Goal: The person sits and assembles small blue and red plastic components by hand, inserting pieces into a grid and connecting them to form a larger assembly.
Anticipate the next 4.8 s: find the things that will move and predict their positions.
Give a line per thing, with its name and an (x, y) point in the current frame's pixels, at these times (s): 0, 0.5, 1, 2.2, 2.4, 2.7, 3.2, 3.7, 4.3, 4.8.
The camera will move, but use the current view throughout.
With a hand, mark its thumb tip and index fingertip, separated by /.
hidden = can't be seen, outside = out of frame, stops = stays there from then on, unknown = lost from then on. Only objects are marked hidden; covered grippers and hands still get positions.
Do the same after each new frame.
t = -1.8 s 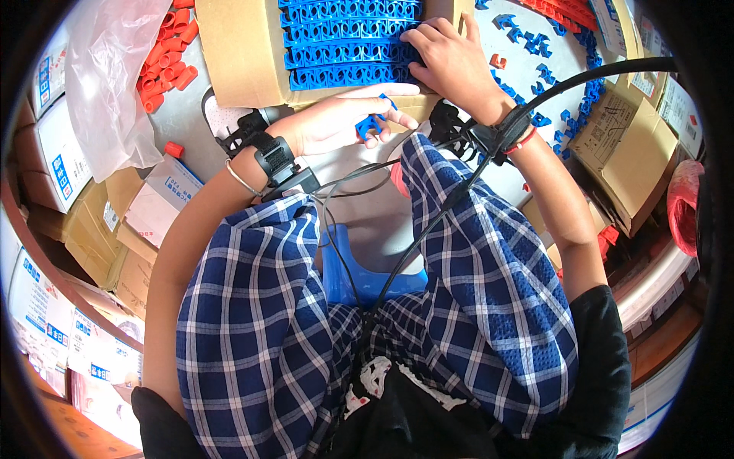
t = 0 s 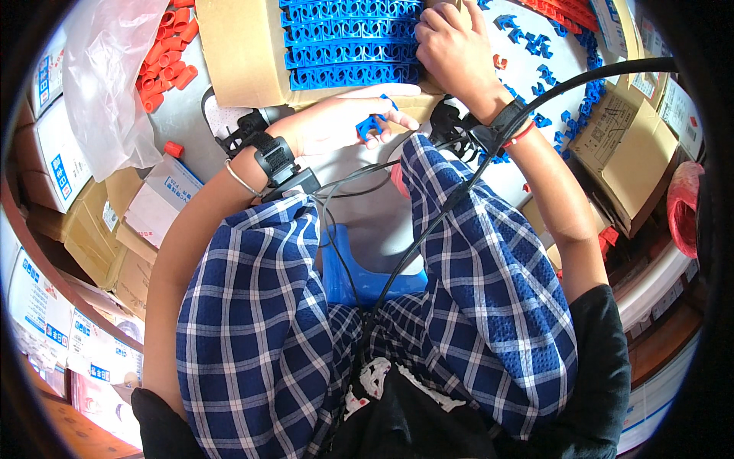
small blue plastic clip: (389, 103) (388, 103) hidden (391, 109) (391, 110) (392, 108) (384, 109) (358, 82) (336, 52) (315, 39)
small blue plastic clip: (368, 126) (367, 127) (368, 127) (366, 127) (367, 127) (367, 127) (356, 129) (340, 111) (301, 92) (267, 78)
left hand: (395, 105)/(414, 94) (394, 104)/(412, 94) (388, 102)/(400, 123) (387, 105)/(398, 114) (387, 105)/(397, 113) (389, 105)/(403, 110) (386, 95)/(407, 111) (348, 62)/(371, 78) (325, 54)/(321, 48) (281, 36)/(276, 38)
right hand: (426, 43)/(431, 41) (422, 43)/(426, 37) (326, 57)/(314, 47) (311, 47)/(318, 44) (309, 45)/(314, 42) (316, 37)/(317, 30) (403, 39)/(394, 34) (360, 85)/(351, 58) (345, 62)/(335, 36) (319, 45)/(316, 27)

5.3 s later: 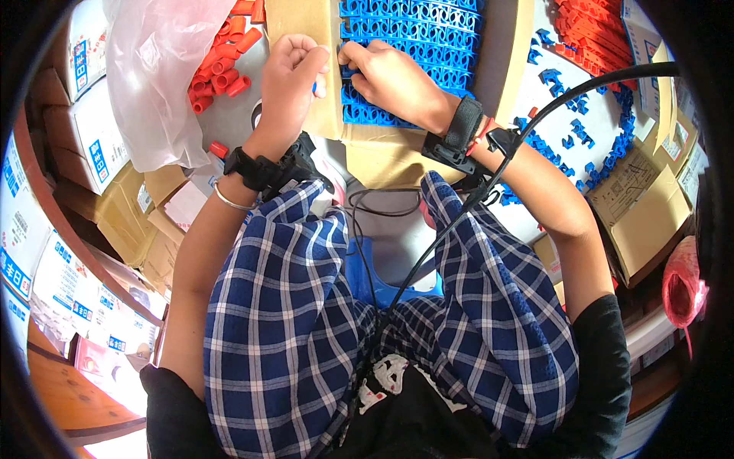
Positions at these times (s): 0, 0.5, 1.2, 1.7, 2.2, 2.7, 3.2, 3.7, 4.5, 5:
right hand: (357, 74)/(351, 60) (355, 72)/(349, 60) (358, 78)/(364, 61) (360, 78)/(365, 60) (389, 74)/(386, 69) (373, 89)/(381, 83) (368, 87)/(375, 87) (368, 85)/(375, 87) (402, 89)/(405, 78) (368, 89)/(372, 81)

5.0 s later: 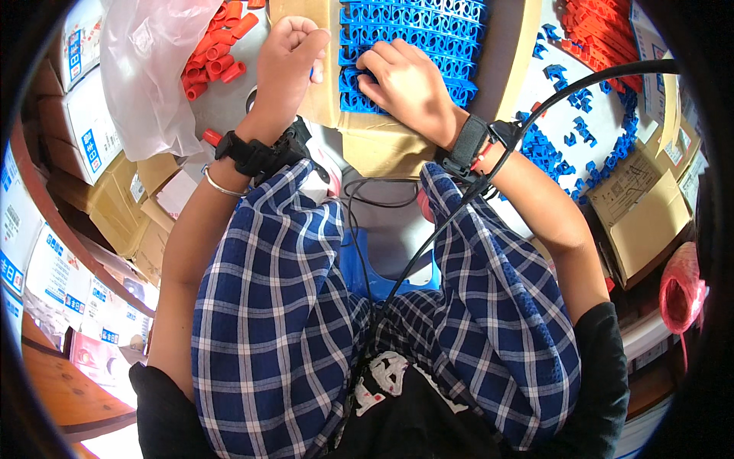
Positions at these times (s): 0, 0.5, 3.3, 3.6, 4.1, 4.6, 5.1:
right hand: (366, 78)/(370, 71) (366, 73)/(371, 73) (385, 78)/(392, 72) stops

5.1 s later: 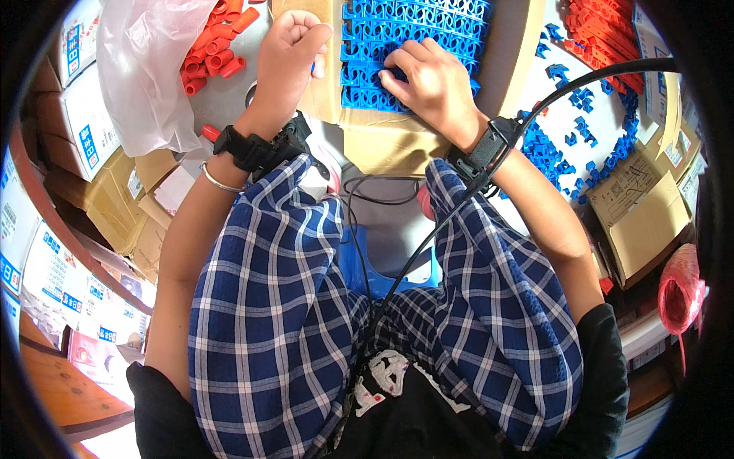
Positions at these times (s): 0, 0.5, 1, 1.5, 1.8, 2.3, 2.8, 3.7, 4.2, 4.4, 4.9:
small blue plastic clip: (313, 67) (313, 67) (312, 63) (350, 65) (370, 63) (384, 59) (387, 58) hidden hidden hidden hidden
right hand: (387, 75)/(397, 68) (370, 78)/(373, 67) (370, 70)/(374, 55) (363, 70)/(358, 54) (377, 64)/(373, 50) (386, 72)/(393, 54) (387, 63)/(384, 53) (381, 59)/(382, 42) (383, 60)/(382, 43) (390, 60)/(390, 42) (564, 153)/(578, 145)

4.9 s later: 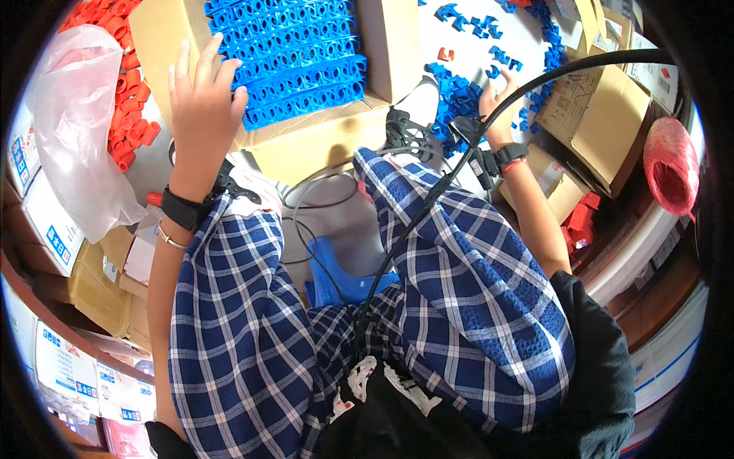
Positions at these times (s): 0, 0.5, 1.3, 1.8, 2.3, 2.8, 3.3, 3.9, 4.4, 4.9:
handful of blue plastic clips: hidden (462, 90) (475, 82) (485, 75) (283, 138) (287, 137) (284, 152) (286, 146) stops
left hand: (234, 85)/(234, 61) (235, 100)/(230, 63) (229, 96)/(223, 69) (233, 98)/(232, 72) (272, 91)/(309, 95) (277, 98)/(290, 105) (301, 163)/(306, 110) (296, 98)/(295, 127) (289, 96)/(288, 127) (289, 96)/(287, 127)
right hand: (490, 87)/(502, 73) (436, 88)/(469, 71) (463, 82)/(471, 75) (471, 73)/(477, 64) (291, 168)/(276, 155) (289, 162)/(268, 161) (294, 179)/(274, 163) (363, 101)/(349, 86) (370, 63)/(345, 49) (356, 71)/(352, 63)

